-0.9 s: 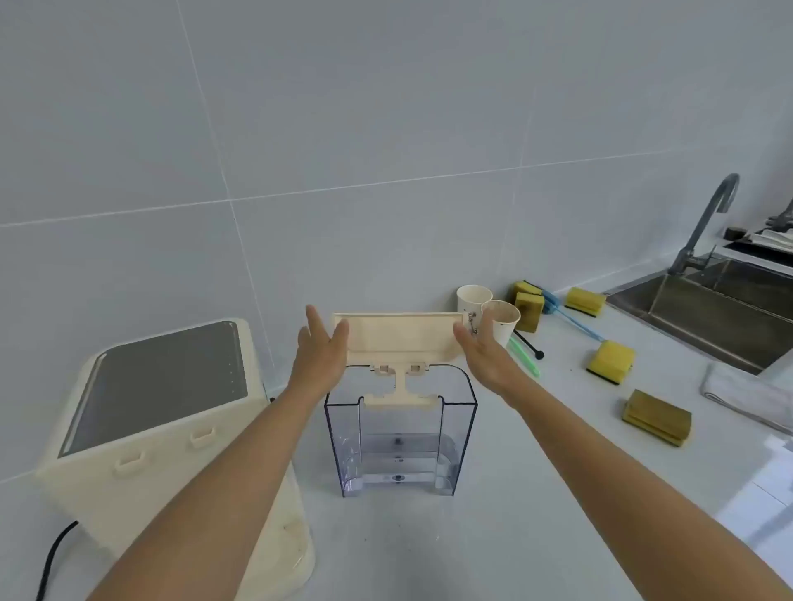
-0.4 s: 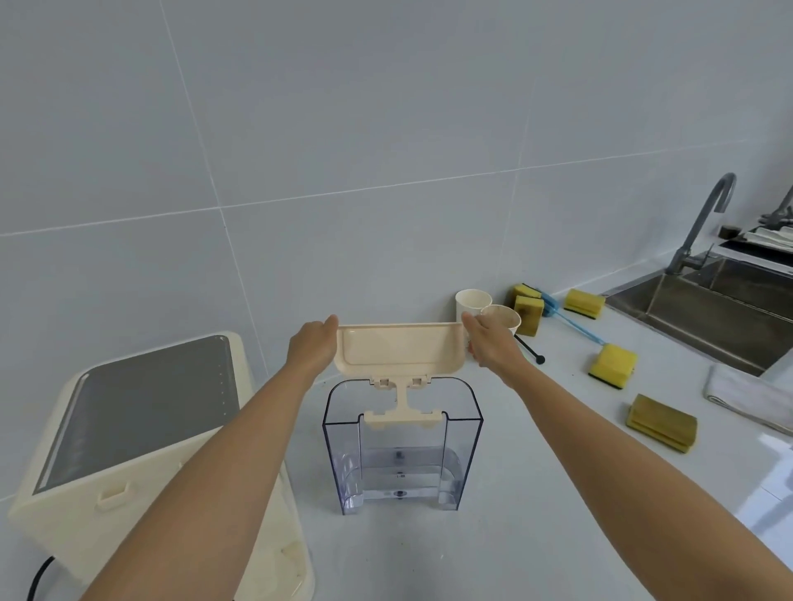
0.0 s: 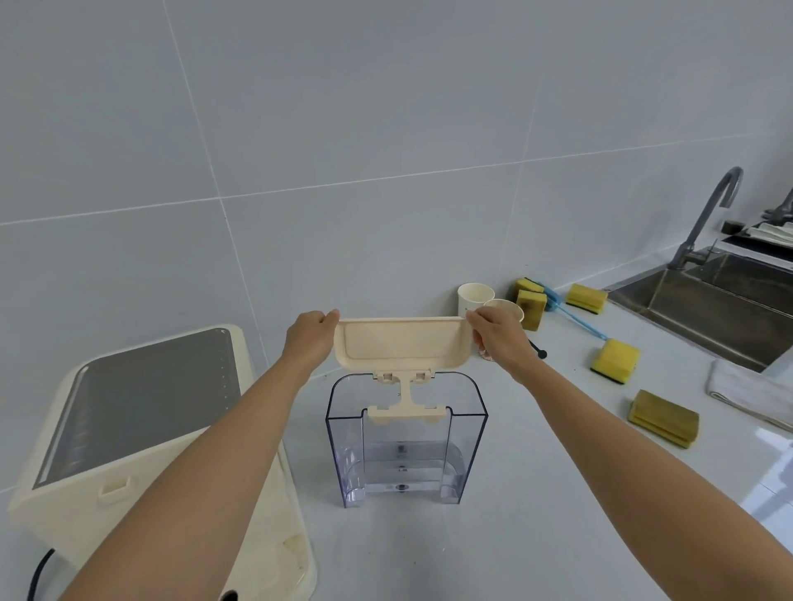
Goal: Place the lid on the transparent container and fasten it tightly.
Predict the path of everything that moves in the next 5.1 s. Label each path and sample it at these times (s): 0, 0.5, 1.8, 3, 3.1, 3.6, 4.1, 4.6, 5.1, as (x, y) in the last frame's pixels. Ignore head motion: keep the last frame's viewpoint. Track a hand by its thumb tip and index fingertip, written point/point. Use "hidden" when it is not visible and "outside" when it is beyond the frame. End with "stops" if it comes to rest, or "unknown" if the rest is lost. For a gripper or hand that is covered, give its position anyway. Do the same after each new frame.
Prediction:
cream plastic lid: (403, 342) (405, 369) (407, 394) (405, 393) (407, 397) (415, 405) (414, 388) (420, 402) (405, 403)
transparent water container: (405, 445) (405, 445) (405, 445) (413, 461) (416, 466) (421, 496) (422, 509) (417, 515) (408, 477)
left hand: (334, 310)/(328, 331) (327, 353)/(329, 375) (336, 412)/(315, 394) (403, 380)/(350, 380) (403, 379)/(360, 373) (411, 375)/(404, 359) (464, 420)/(424, 376) (451, 438)/(414, 383) (397, 453)/(366, 374)
right hand: (470, 314)/(470, 334) (480, 358)/(470, 360) (478, 376)/(479, 343) (444, 397)/(453, 408) (445, 404)/(457, 415) (434, 433)/(456, 454) (403, 354)/(393, 336) (381, 369)/(377, 362) (421, 360)/(425, 357)

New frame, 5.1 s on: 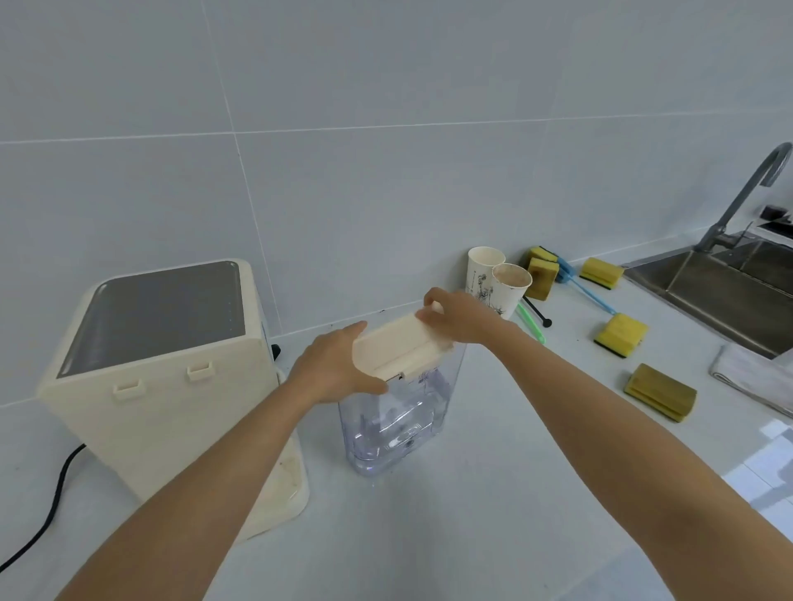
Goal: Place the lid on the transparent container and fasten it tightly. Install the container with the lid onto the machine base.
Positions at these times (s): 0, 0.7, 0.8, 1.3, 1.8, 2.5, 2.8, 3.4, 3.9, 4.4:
cream plastic lid: (400, 346) (417, 344) (416, 343) (415, 343) (402, 336) (247, 362) (186, 377) (175, 380) (166, 378) (170, 375)
transparent water container: (398, 414) (411, 413) (411, 411) (412, 412) (397, 408) (256, 460) (207, 473) (190, 473) (182, 471) (184, 469)
left hand: (388, 388)/(365, 315) (375, 389)/(343, 312) (378, 407)/(347, 329) (379, 407)/(353, 354) (362, 408)/(333, 346) (208, 474)/(174, 407) (144, 497)/(114, 462) (118, 493)/(113, 431) (105, 491)/(102, 430) (108, 493)/(113, 428)
right hand: (420, 308)/(425, 306) (452, 358)/(480, 305) (457, 389)/(488, 316) (446, 408)/(464, 359) (439, 399)/(443, 344) (315, 434)/(322, 381) (259, 446)/(273, 400) (236, 455)/(249, 405) (225, 456)/(247, 400) (231, 454)/(249, 398)

